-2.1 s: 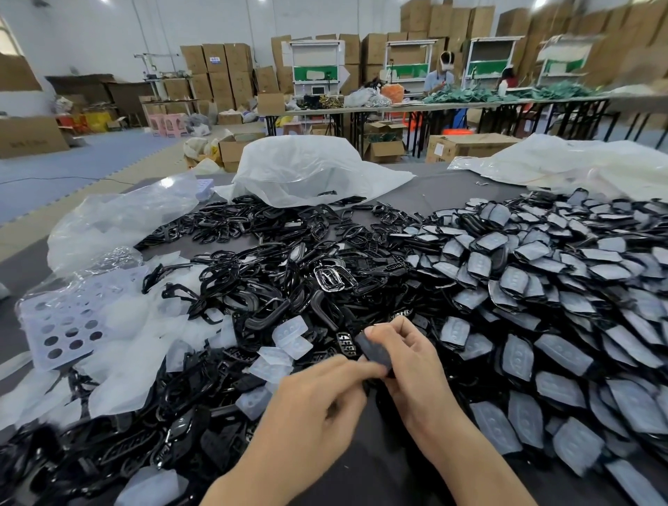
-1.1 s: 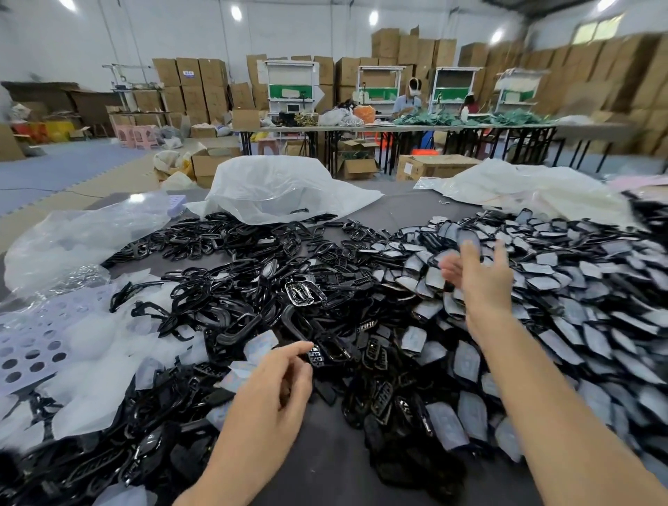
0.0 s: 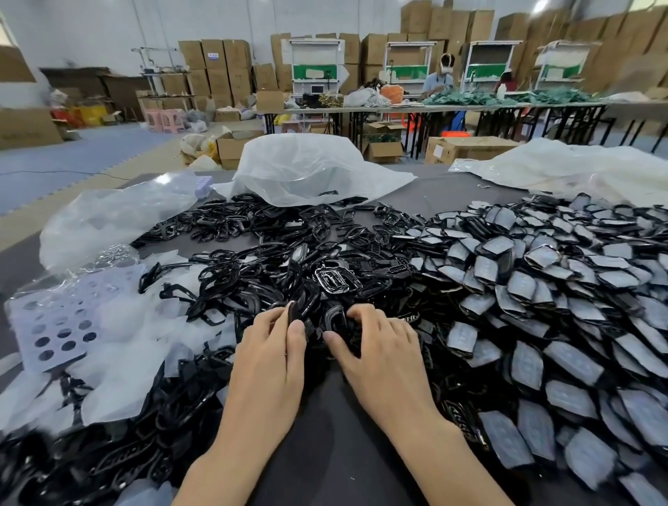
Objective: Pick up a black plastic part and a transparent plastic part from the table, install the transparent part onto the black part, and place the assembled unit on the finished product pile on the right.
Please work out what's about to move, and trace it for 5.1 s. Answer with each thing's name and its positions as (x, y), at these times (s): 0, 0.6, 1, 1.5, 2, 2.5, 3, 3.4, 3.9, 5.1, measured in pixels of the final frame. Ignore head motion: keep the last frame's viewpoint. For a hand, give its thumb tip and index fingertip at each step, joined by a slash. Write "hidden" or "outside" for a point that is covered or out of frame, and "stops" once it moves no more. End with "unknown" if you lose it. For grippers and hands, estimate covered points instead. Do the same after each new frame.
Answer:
black plastic shell: hidden (356, 322) (379, 295) (347, 329) (325, 332) (330, 344) (334, 337) (370, 308) (370, 307) (331, 317)
translucent plastic cover: hidden hidden hidden hidden hidden hidden hidden hidden (297, 333) (312, 341)
left hand: (296, 323)/(306, 320) (288, 309)/(312, 310) (295, 315)/(305, 292) (321, 333)/(327, 324) (318, 334)/(320, 314) (323, 344)/(329, 322) (314, 333)/(323, 320) (300, 349)/(293, 326) (304, 330)/(312, 340) (314, 321)/(315, 305)
right hand: (327, 333)/(346, 321) (350, 315)/(349, 322) (359, 303)/(366, 300) (335, 332)/(328, 327) (342, 316)/(318, 321) (340, 318)/(317, 322) (329, 332)/(325, 326) (372, 302)/(370, 297) (372, 301)/(369, 296) (336, 316)/(322, 308)

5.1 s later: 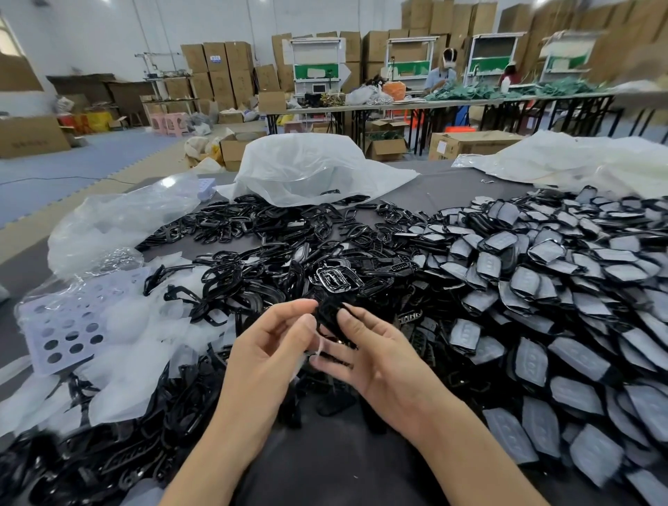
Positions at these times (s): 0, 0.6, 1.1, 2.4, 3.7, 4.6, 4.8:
black plastic shell: (331, 316) (351, 311) (350, 311) (341, 319) (326, 331) (341, 348) (353, 345)
translucent plastic cover: (312, 340) (304, 367) (288, 352) (330, 344) (323, 332) (340, 349) (353, 346)
left hand: (314, 321)/(315, 304) (322, 366)/(329, 352) (301, 349)/(304, 352) (318, 342)/(333, 329) (308, 334)/(309, 329) (315, 345)/(334, 325) (327, 349)/(348, 331)
right hand: (336, 315)/(322, 308) (354, 308)/(348, 304) (354, 308)/(349, 304) (341, 326)/(342, 312) (332, 326)/(316, 318) (326, 339)/(329, 342) (338, 326)/(354, 338)

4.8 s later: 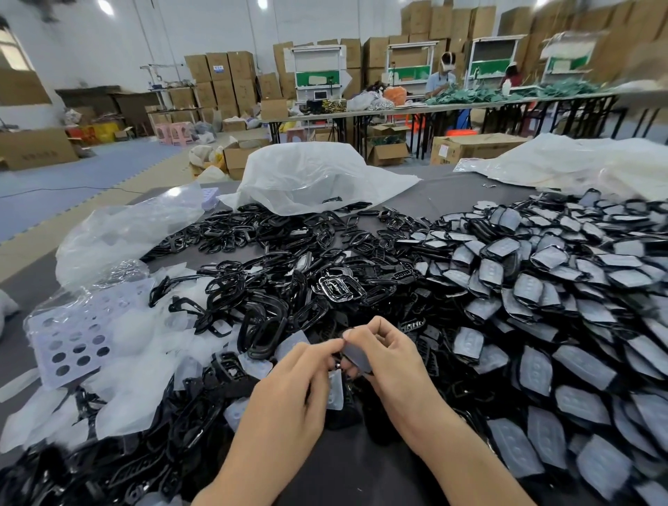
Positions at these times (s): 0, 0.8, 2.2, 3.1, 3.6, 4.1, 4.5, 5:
black plastic shell: (356, 357) (326, 353) hidden hidden hidden hidden hidden hidden
translucent plastic cover: (356, 358) (326, 353) hidden hidden hidden hidden hidden hidden
black plastic shell: hidden hidden hidden (328, 335) (331, 322) (328, 326) (381, 323) (366, 319)
left hand: (330, 361)/(350, 343) (311, 344)/(320, 346) (280, 358)/(257, 326) (316, 347)/(311, 306) (286, 336)/(286, 312) (317, 344)/(324, 322) (296, 357)/(298, 348) (300, 344)/(298, 350)
right hand: (341, 337)/(357, 349) (323, 342)/(314, 340) (319, 349)/(316, 325) (343, 323)/(336, 330) (337, 331)/(341, 299) (343, 332)/(329, 323) (383, 301)/(381, 283) (374, 311)/(356, 306)

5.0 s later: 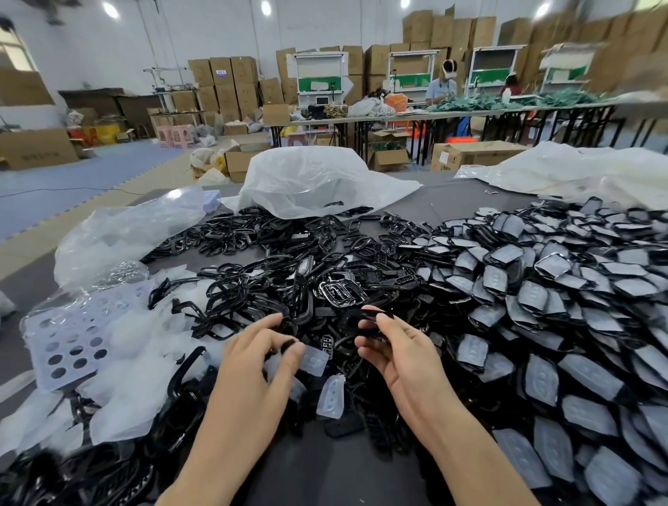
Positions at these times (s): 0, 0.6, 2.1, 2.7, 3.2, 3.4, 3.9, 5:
black plastic shell: (368, 324) (325, 344) (381, 314) (345, 321) (351, 323) (340, 332) (323, 350) (336, 351)
translucent plastic cover: (312, 360) (312, 360) (309, 361) (309, 353) (319, 355) (331, 358) (308, 345) (334, 351)
translucent plastic cover: hidden hidden hidden (316, 361) (322, 412) stops
left hand: (302, 349)/(300, 355) (307, 345)/(313, 336) (308, 359)/(303, 340) (299, 338)/(291, 329) (306, 344)/(310, 335) (316, 348)/(320, 340) (297, 337)/(293, 336) (308, 351)/(327, 328)
right hand: (376, 317)/(359, 311) (340, 332)/(326, 321) (384, 310)/(386, 307) (350, 321)/(347, 319) (351, 322)/(348, 317) (335, 334)/(339, 329) (325, 337)/(315, 337) (322, 347)/(321, 340)

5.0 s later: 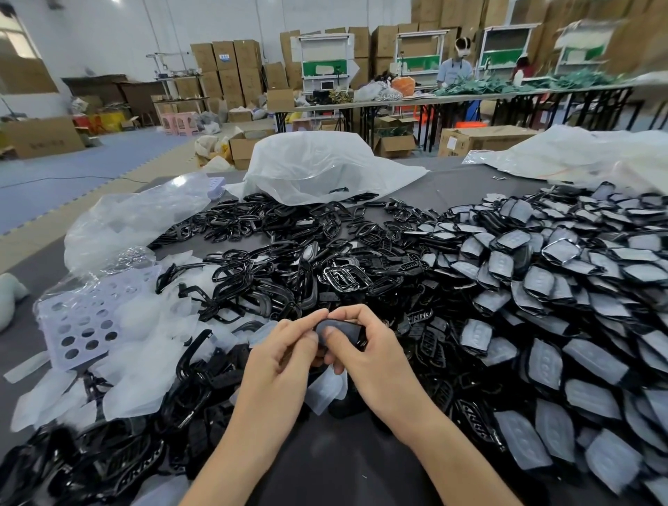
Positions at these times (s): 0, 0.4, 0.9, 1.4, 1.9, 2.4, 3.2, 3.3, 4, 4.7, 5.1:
black plastic shell: (339, 334) (335, 334) (330, 327) (341, 339) (354, 342) (357, 338) (318, 331) (320, 328) (324, 328) hidden hidden
translucent plastic cover: (337, 334) (333, 334) (327, 327) (339, 341) (354, 343) (357, 339) (317, 331) (319, 328) (324, 328) hidden hidden
left hand: (312, 334)/(331, 311) (308, 332)/(332, 319) (309, 328)/(324, 321) (320, 340)/(340, 322) (329, 353)/(344, 338) (321, 339)/(339, 321) (312, 323)/(323, 322) (309, 322)/(327, 316) (299, 326)/(316, 304) (298, 345)/(290, 321) (301, 344)/(299, 324)
right hand: (326, 330)/(325, 323) (327, 330)/(318, 321) (339, 317)/(321, 313) (325, 331)/(325, 328) (343, 328)/(363, 336) (342, 320)/(360, 331) (323, 328)/(317, 317) (327, 327)/(318, 314) (335, 323)/(334, 324) (389, 303)/(385, 269) (358, 320)/(348, 295)

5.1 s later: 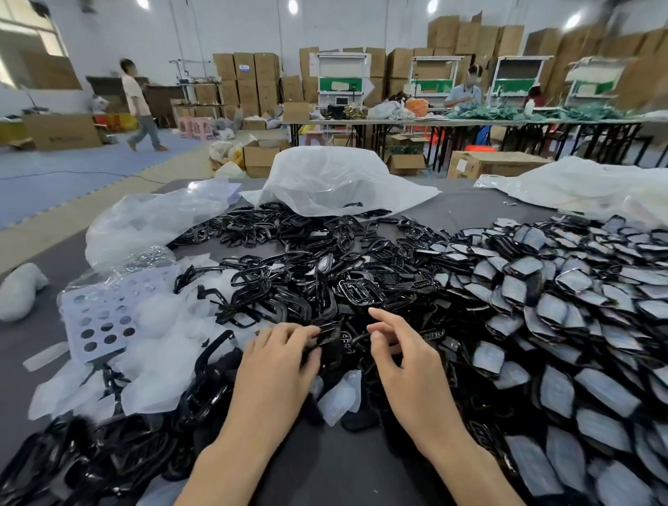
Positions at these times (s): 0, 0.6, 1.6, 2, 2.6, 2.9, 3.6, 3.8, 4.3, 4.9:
black plastic shell: hidden (374, 344) (409, 338) (412, 323) (370, 333) (354, 346) (366, 329) (387, 321) (386, 324) (364, 328)
translucent plastic cover: hidden hidden hidden hidden hidden hidden hidden (319, 354) (319, 355) (343, 353)
left hand: (316, 353)/(315, 333) (323, 350)/(326, 328) (342, 380)/(342, 361) (350, 380)/(346, 370) (337, 337)/(354, 321) (344, 344)/(352, 338) (324, 332)/(334, 317) (310, 338)/(318, 325) (311, 354)/(312, 358) (337, 345)/(339, 341)
right hand: (375, 334)/(367, 308) (378, 334)/(372, 320) (409, 310)/(397, 301) (414, 309)/(400, 299) (379, 327)/(370, 312) (365, 333)/(344, 326) (372, 331)/(367, 323) (393, 324)/(387, 317) (391, 326)/(386, 320) (370, 329)/(358, 325)

